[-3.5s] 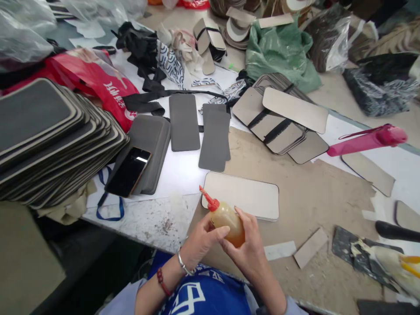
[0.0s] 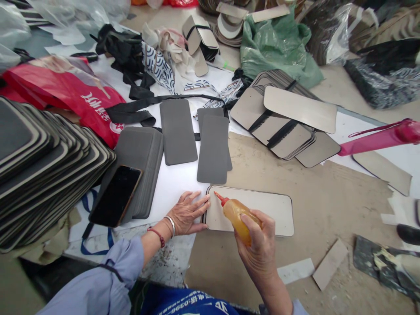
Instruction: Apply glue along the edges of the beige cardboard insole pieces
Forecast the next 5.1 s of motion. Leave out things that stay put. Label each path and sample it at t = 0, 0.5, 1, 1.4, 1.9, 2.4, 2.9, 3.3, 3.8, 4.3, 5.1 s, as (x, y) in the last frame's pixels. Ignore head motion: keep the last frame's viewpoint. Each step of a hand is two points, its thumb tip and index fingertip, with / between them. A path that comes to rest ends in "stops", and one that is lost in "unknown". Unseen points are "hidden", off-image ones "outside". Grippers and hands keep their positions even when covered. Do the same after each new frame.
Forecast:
glue squeeze bottle with red nozzle: (240, 219) (256, 222) (245, 221) (269, 225) (307, 230) (272, 231) (234, 241) (285, 249) (316, 252) (253, 254) (313, 280)
right hand: (243, 226)/(241, 218) (257, 230)/(256, 221) (251, 229)/(244, 219) (271, 234)/(269, 223) (304, 234)/(311, 229) (271, 236)/(282, 230) (239, 250)/(237, 239) (286, 255)/(290, 247) (312, 256)/(322, 252) (254, 260)/(260, 250) (308, 281)/(322, 279)

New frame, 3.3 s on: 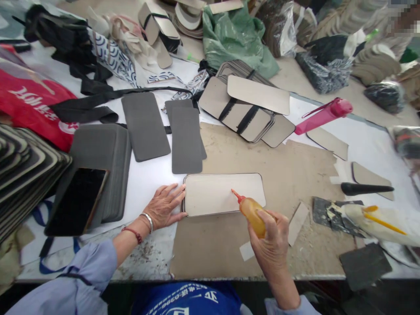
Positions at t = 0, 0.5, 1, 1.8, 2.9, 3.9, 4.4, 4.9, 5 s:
glue squeeze bottle with red nozzle: (254, 215) (280, 213) (226, 225) (279, 236) (230, 223) (240, 222) (251, 223) (264, 225) (267, 225)
left hand: (185, 212)/(187, 194) (185, 211)/(189, 193) (185, 212)/(188, 193) (184, 211)/(189, 193) (185, 211)/(188, 193) (185, 214)/(188, 193) (179, 199)/(182, 186) (171, 188)/(172, 178) (175, 192)/(176, 183)
right hand: (256, 221)/(257, 213) (277, 218)/(284, 212) (229, 231)/(231, 220) (275, 238)/(284, 233) (230, 228)/(238, 220) (247, 224)/(245, 212) unknown

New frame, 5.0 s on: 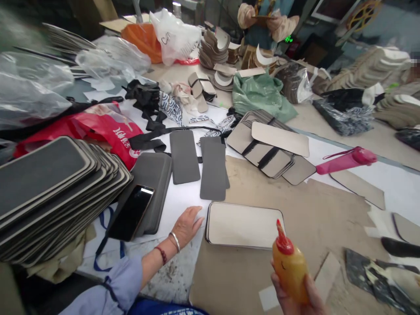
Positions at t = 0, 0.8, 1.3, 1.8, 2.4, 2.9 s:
glue squeeze bottle with red nozzle: (289, 267) (309, 256) (304, 243) (299, 242) (317, 258) (334, 273)
beige cardboard insole piece: (246, 225) (250, 228) (250, 229) (247, 231) (258, 236) (253, 200)
left hand: (202, 216)/(203, 208) (210, 214)/(214, 205) (208, 216)/(213, 212) (208, 220)/(207, 217) (235, 227)/(236, 230) (239, 182)/(229, 193)
right hand: (305, 273)/(292, 257) (320, 261)/(313, 253) (313, 248)/(310, 239) (309, 247)/(304, 239) (328, 263)/(322, 254) (349, 279)/(337, 265)

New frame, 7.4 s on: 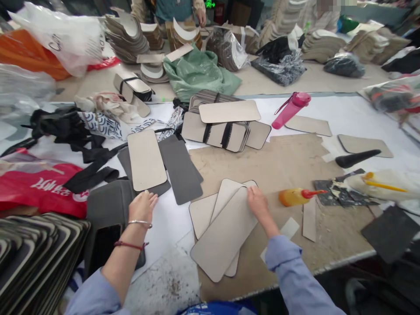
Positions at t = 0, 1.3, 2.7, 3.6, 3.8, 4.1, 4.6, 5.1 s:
glue squeeze bottle with red nozzle: (294, 197) (294, 197) (295, 197) (230, 252) (228, 249) (238, 231) (232, 217) (208, 216)
beige cardboard insole piece: (225, 234) (223, 214) (226, 207) stops
beige cardboard insole piece: (224, 214) (225, 239) hidden hidden hidden hidden hidden hidden
left hand: (149, 192)/(150, 190) (202, 260)/(197, 253) (195, 217)/(192, 215) (227, 254)/(226, 234) (230, 253)/(227, 231) (203, 239)/(201, 228) (196, 232)/(197, 219) (204, 242)/(198, 220)
right hand: (249, 188)/(246, 194) (267, 195)/(268, 193) (283, 199)/(294, 195) (233, 256)/(244, 225) (240, 248)/(242, 223) (244, 233)/(249, 213) (239, 213)/(245, 205) (216, 221)/(223, 203)

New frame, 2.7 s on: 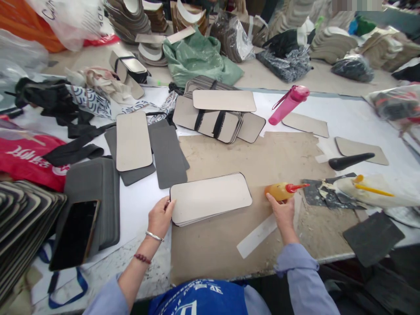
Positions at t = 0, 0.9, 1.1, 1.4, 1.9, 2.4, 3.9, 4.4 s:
glue squeeze bottle with red nozzle: (279, 192) (195, 232) (193, 229) (212, 216) (208, 202) (182, 197) stops
left hand: (175, 201)/(173, 200) (192, 235)/(198, 218) (195, 233)/(200, 214) (177, 221)/(177, 211) (174, 216)/(177, 204) (180, 226)/(178, 205) (181, 223)/(178, 205) (181, 222)/(177, 205)
right hand: (268, 193)/(280, 191) (204, 240)/(220, 211) (211, 232)/(220, 210) (219, 219)/(229, 202) (217, 200)/(226, 193) (193, 205)/(202, 188) (198, 198)/(202, 191) (196, 198)/(201, 192)

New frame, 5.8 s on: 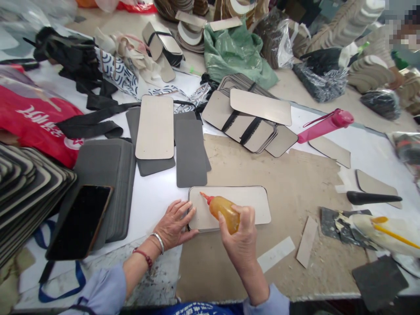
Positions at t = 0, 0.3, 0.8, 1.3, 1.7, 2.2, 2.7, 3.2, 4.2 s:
glue squeeze bottle with red nozzle: (224, 213) (277, 213) (263, 218) (217, 233) (259, 232) (294, 233) (241, 243) (249, 254) (277, 251)
left hand: (196, 228)/(198, 211) (196, 227)/(198, 211) (196, 229)/(198, 211) (197, 232)/(195, 217) stops
right hand: (225, 215)/(231, 209) (274, 213)/(286, 213) (261, 218)/(274, 217) (219, 236)/(224, 227) (257, 233)/(266, 229) (290, 231)/(302, 232) (240, 245)/(250, 239) (248, 255)/(257, 250) (272, 251)/(286, 250)

